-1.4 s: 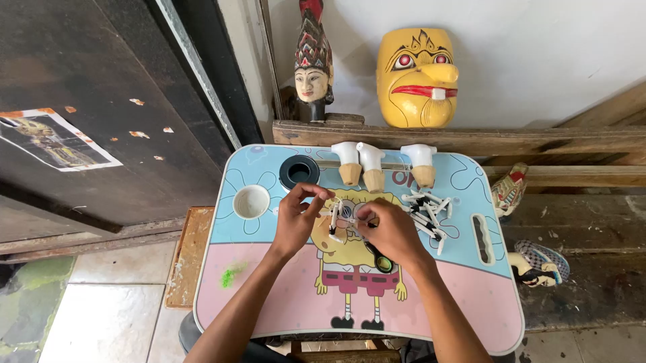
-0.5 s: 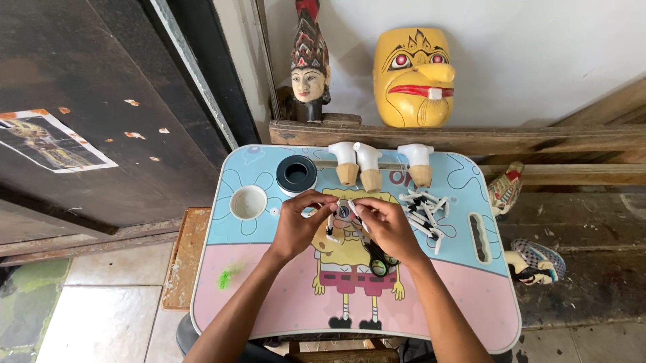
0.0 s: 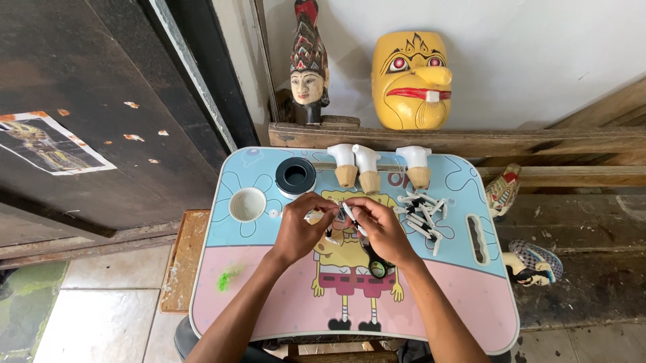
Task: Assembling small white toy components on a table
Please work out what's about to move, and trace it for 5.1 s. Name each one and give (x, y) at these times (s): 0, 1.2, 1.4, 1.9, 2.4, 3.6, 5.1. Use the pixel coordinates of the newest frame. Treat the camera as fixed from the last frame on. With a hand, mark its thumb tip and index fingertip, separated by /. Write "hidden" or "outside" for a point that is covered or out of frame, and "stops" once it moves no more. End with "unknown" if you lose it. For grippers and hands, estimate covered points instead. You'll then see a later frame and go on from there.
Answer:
left hand: (336, 213)/(338, 206) (336, 216)/(335, 213) (336, 217)/(336, 216) (336, 218)/(336, 214) (336, 218)/(336, 215) (333, 208)/(335, 201) (318, 198)/(319, 197)

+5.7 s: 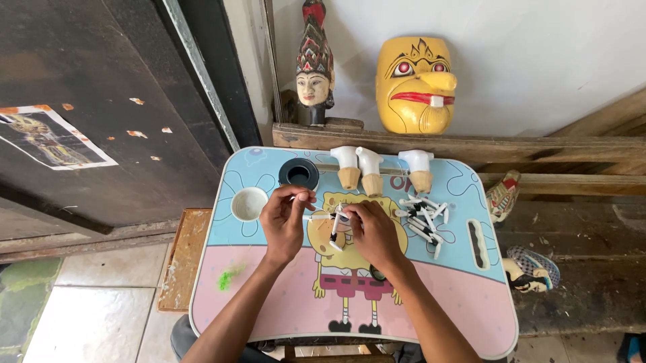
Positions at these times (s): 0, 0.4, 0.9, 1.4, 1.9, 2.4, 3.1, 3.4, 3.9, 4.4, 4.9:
white jointed puppet arm with black band: (344, 216) (344, 215) (345, 214) (350, 214) (352, 218) (353, 223) (353, 218) (362, 221) (364, 222) stops
left hand: (302, 193)/(305, 192) (287, 203)/(291, 201) (279, 213)/(281, 209) (261, 208)/(267, 205) (292, 209)/(294, 207) (321, 201)/(321, 200) (342, 219)/(347, 212) (338, 211)/(339, 210) (329, 206)/(330, 204) (338, 213)/(342, 212) (334, 207)/(335, 204)
right hand: (350, 215)/(346, 212) (351, 214)/(346, 212) (353, 213)/(348, 211) (359, 216)/(355, 213) (330, 228)/(330, 201) (347, 218)/(343, 215) (354, 219)/(348, 208) (374, 208)/(369, 199) (391, 202)/(391, 192) (358, 210)/(363, 184) (353, 212)/(353, 209)

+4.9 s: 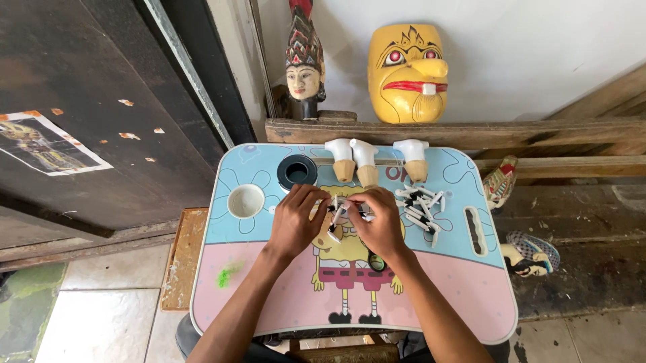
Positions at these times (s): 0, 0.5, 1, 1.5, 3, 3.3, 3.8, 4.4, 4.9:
left hand: (327, 200)/(328, 197) (330, 203)/(331, 200) (334, 207)/(337, 204) stops
right hand: (347, 203)/(346, 201) (343, 206)/(342, 205) (343, 206)/(341, 205) (340, 208)/(339, 205) (344, 208)/(337, 203) (344, 210)/(338, 208) (341, 214)/(337, 212) (342, 206)/(336, 201) (340, 211)/(334, 201)

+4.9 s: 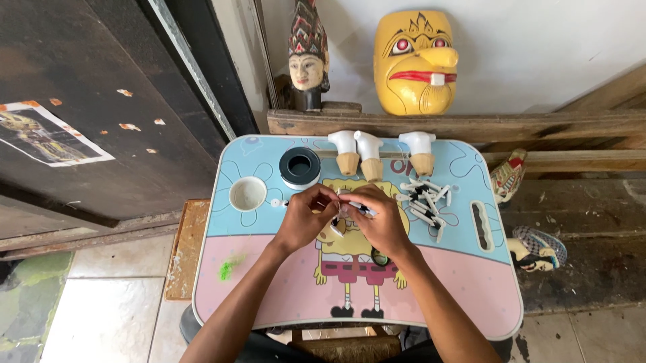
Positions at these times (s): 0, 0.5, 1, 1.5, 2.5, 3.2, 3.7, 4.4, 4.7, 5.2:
left hand: (338, 206)/(339, 201) (340, 205)/(340, 198) (338, 205)/(336, 192) (342, 205)/(342, 200) (337, 199)/(341, 195) (345, 206)/(345, 197) (345, 207)/(344, 195) (341, 203)/(343, 196) (337, 201)/(337, 196) (331, 193)/(333, 189)

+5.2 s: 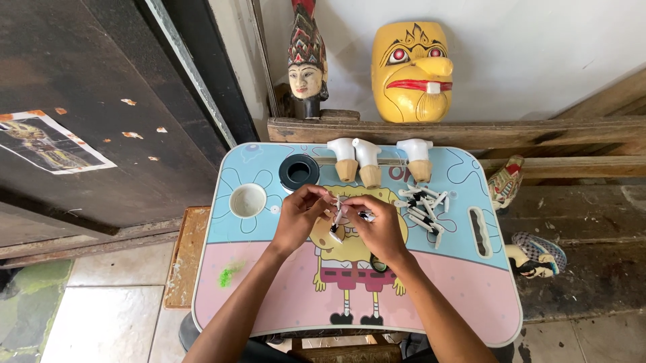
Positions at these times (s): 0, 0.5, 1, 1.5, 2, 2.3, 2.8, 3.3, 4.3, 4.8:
right hand: (345, 209)/(341, 203) (348, 208)/(343, 203) (359, 199)/(355, 192) (348, 202)/(345, 201) (348, 202)/(346, 201) (349, 202)/(347, 201) (348, 204)/(346, 204) (348, 205)/(346, 204) (356, 202)/(354, 200) (346, 208)/(343, 204)

